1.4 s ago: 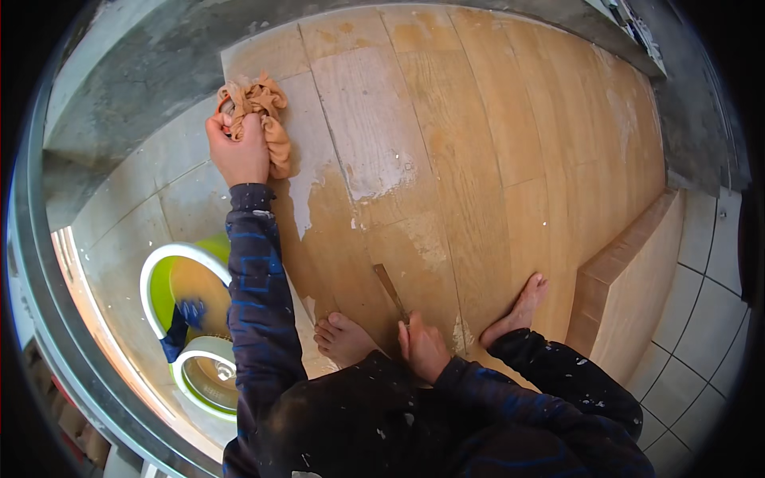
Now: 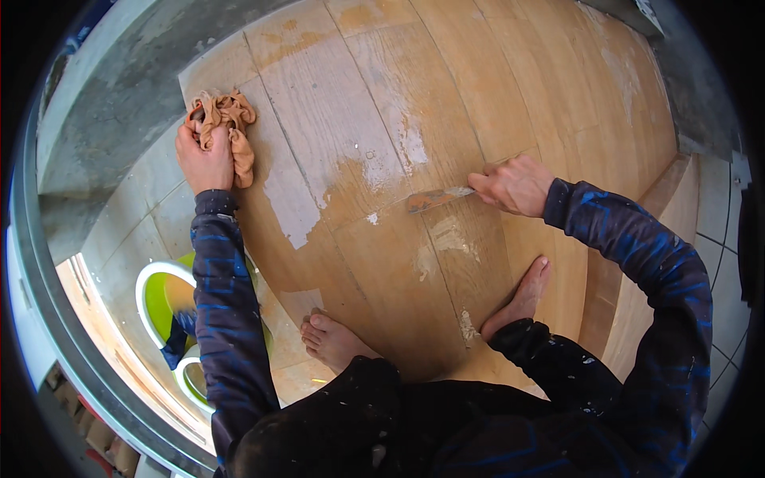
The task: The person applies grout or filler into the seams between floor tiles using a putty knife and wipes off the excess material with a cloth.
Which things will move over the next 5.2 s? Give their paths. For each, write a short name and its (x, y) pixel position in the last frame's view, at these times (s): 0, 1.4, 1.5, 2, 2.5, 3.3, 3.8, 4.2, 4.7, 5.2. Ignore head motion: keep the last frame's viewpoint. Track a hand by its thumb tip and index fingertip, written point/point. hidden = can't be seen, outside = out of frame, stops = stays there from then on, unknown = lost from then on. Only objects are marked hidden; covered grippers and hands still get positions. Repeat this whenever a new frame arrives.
putty knife with green handle: (454, 192) (472, 412) (485, 376) (565, 202) (567, 190) stops
orange wiping cloth: (229, 128) (229, 122) (223, 115) (239, 129) (280, 135) (374, 153) (484, 369) (457, 35) (482, 246) (486, 147)
left hand: (218, 124)/(201, 128) (240, 108)/(199, 94) (245, 124)/(206, 96) (225, 120)/(215, 120) (238, 106)/(241, 109) (292, 429)/(271, 422) (324, 311)/(317, 312) (319, 308)/(309, 313) (316, 309)/(308, 312) (312, 312)/(306, 315)
right hand: (487, 191)/(491, 186) (480, 413)/(487, 412) (490, 395)/(495, 394) (562, 222)/(569, 203) (279, 135)/(276, 94) (392, 177)/(363, 149) (487, 358)/(472, 361) (454, 32)/(434, 16) (491, 272)/(475, 270) (488, 121)/(468, 115)

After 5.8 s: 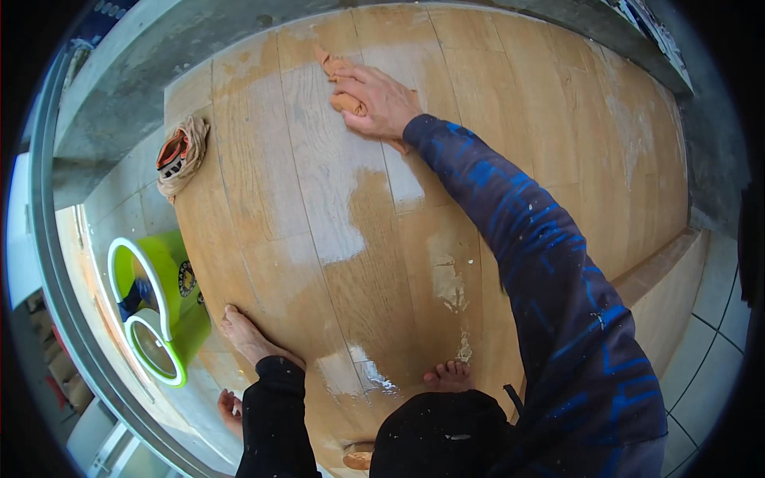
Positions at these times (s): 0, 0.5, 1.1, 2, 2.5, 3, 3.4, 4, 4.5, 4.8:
putty knife with green handle: (502, 253) (502, 253) (502, 253) (475, 81) (469, 83) (459, 57) (454, 46) outside outside (571, 10)
orange wiping cloth: (351, 96) (387, 349) (410, 191) (429, 210) (429, 210) (430, 186) (421, 180) (450, 33) (455, 332) (437, 394)
left hand: (234, 310)/(236, 303) (289, 171)/(284, 145) (398, 82)/(417, 57) (395, 88)/(415, 62) (393, 88)/(414, 63) (387, 84)/(408, 60) (441, 77)/(477, 78) outside (476, 11)/outside (582, 38)/(595, 31)
right hand: (351, 117)/(344, 98) (383, 354)/(371, 336) (389, 222)/(402, 192) (477, 106)/(482, 92) (472, 93)/(472, 77) (411, 191)/(442, 162) (389, 210)/(406, 187) (406, 36)/(429, 28) (460, 337)/(480, 342) (447, 400)/(454, 405)

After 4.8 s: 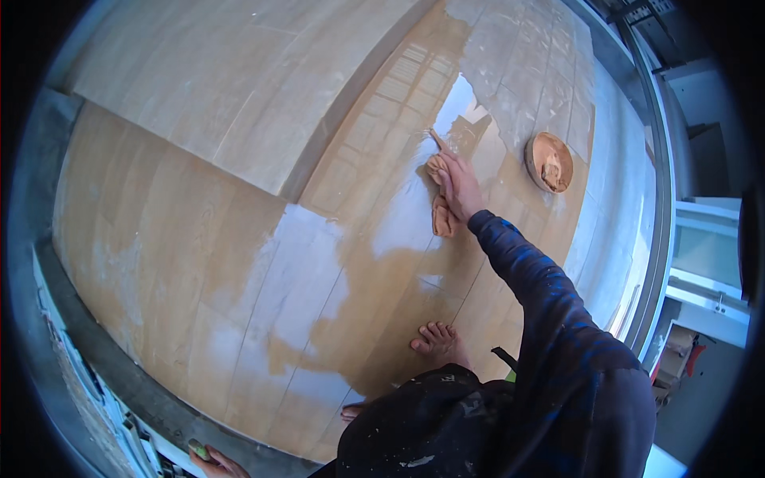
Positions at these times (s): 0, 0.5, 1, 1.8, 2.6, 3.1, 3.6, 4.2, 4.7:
putty knife with green handle: (198, 449) (176, 283) (203, 260) (378, 224) (426, 243) (384, 239) (224, 305) (201, 257) (192, 205)
orange wiping cloth: (441, 191) (411, 266) (571, 260) (569, 234) (496, 274) (533, 246) (304, 281) (328, 264) (328, 264)
left hand: (207, 446)/(191, 444) (186, 280)/(183, 259) (216, 260)/(221, 238) (383, 249)/(407, 242) (438, 266)/(453, 255) (390, 288)/(405, 256) (238, 351)/(240, 321) (203, 309)/(199, 268) (186, 224)/(190, 209)
right hand: (438, 179)/(437, 161) (394, 285)/(393, 261) (574, 252)/(579, 250) (570, 233)/(576, 230) (473, 263)/(480, 249) (542, 231)/(537, 234) (297, 281)/(298, 268) (203, 295)/(215, 298) (212, 271)/(217, 262)

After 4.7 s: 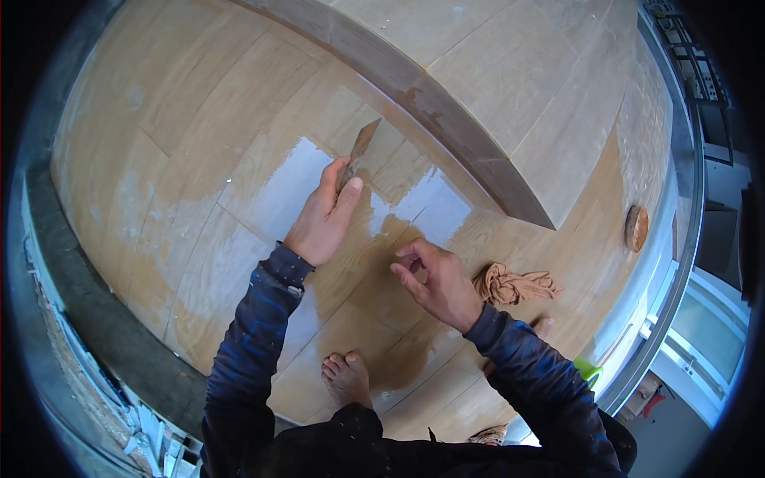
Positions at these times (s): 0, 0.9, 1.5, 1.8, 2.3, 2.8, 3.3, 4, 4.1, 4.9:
putty knife with green handle: (353, 164) (354, 139) (280, 239) (244, 293) (232, 271) (279, 199) (349, 161) (365, 160) (367, 160) (241, 279)
orange wiping cloth: (512, 286) (512, 286) (512, 286) (512, 286) (374, 172) (363, 278) (364, 292) stops
left hand: (351, 194)/(346, 168) (351, 154)/(340, 162) (280, 251)/(274, 258) (242, 305)/(236, 315) (242, 279)/(251, 296) (281, 211)/(276, 233) (339, 173)/(327, 184) (330, 206)/(327, 197) (322, 220)/(320, 211) (238, 301)/(228, 293)
right hand: (395, 274)/(402, 261) (407, 243)/(408, 234) (410, 241)/(411, 233) (443, 281)/(443, 262) (381, 188)/(381, 161) (304, 331)/(296, 320) (352, 220)/(349, 197) (320, 209)/(294, 191) (311, 219)/(288, 203) (236, 348)/(209, 345)

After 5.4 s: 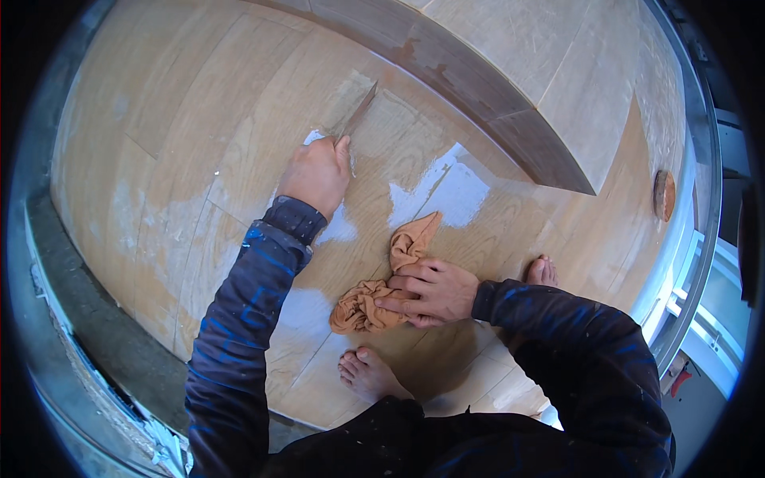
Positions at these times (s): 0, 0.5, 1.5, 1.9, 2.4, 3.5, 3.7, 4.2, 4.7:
putty knife with green handle: (353, 123) (254, 301) (273, 265) (316, 187) (299, 209) (341, 135) (349, 136) (216, 301) (194, 349)
orange wiping cloth: (388, 284) (396, 270) (387, 268) (388, 267) (391, 265) (390, 265) (393, 264) (381, 142) (263, 305)
left hand: (348, 138)/(328, 157) (253, 312)/(249, 322) (270, 284)/(265, 295) (304, 213)/(295, 230) (303, 210)/(291, 233) (345, 147)/(321, 174) (345, 147)/(326, 172) (225, 302)/(243, 323) (200, 337)/(225, 359)
right hand: (409, 315)/(379, 301) (376, 321)/(342, 317) (371, 325)/(344, 313) (365, 323)/(340, 309) (359, 320)/(338, 306) (354, 319)/(331, 305) (363, 312)/(337, 302) (378, 112)/(367, 90) (259, 340)/(248, 332)

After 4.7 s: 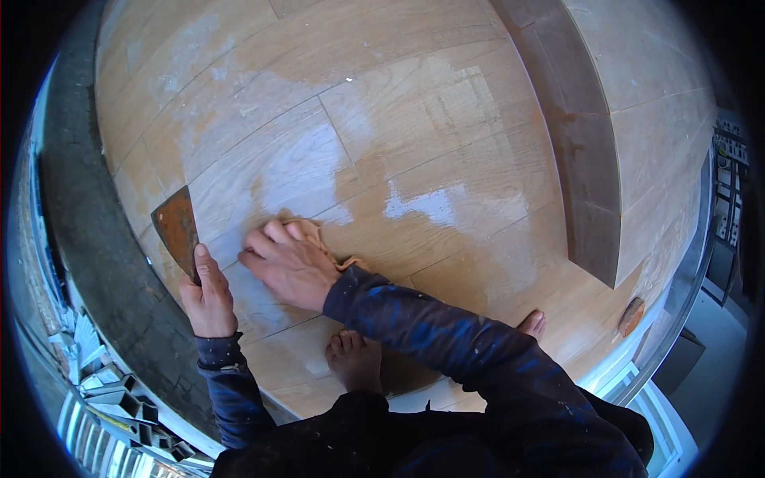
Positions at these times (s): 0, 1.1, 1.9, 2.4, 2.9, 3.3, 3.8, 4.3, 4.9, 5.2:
putty knife with green handle: (185, 251) (152, 289) (251, 313) (306, 264) (296, 255) (295, 260) (254, 262) (256, 255) (324, 225) (324, 223)
orange wiping cloth: (308, 241) (350, 185) (367, 259) (357, 240) stops
left hand: (200, 241)/(218, 280) (167, 290)/(169, 273) (256, 313)/(256, 305) (305, 267)/(321, 259) (269, 287)/(288, 285) (263, 289)/(282, 286) (219, 297)/(238, 295) (240, 294)/(222, 280) (241, 316)/(223, 301) (242, 325)/(226, 311)
right hand: (264, 274)/(255, 260) (395, 176)/(394, 124) (419, 222)/(395, 207) (342, 278)/(318, 247) (328, 260)/(300, 237) (319, 267)/(302, 241) (273, 270)/(269, 249) (263, 259)/(287, 248) (346, 222)/(366, 209) (339, 223)/(360, 210)

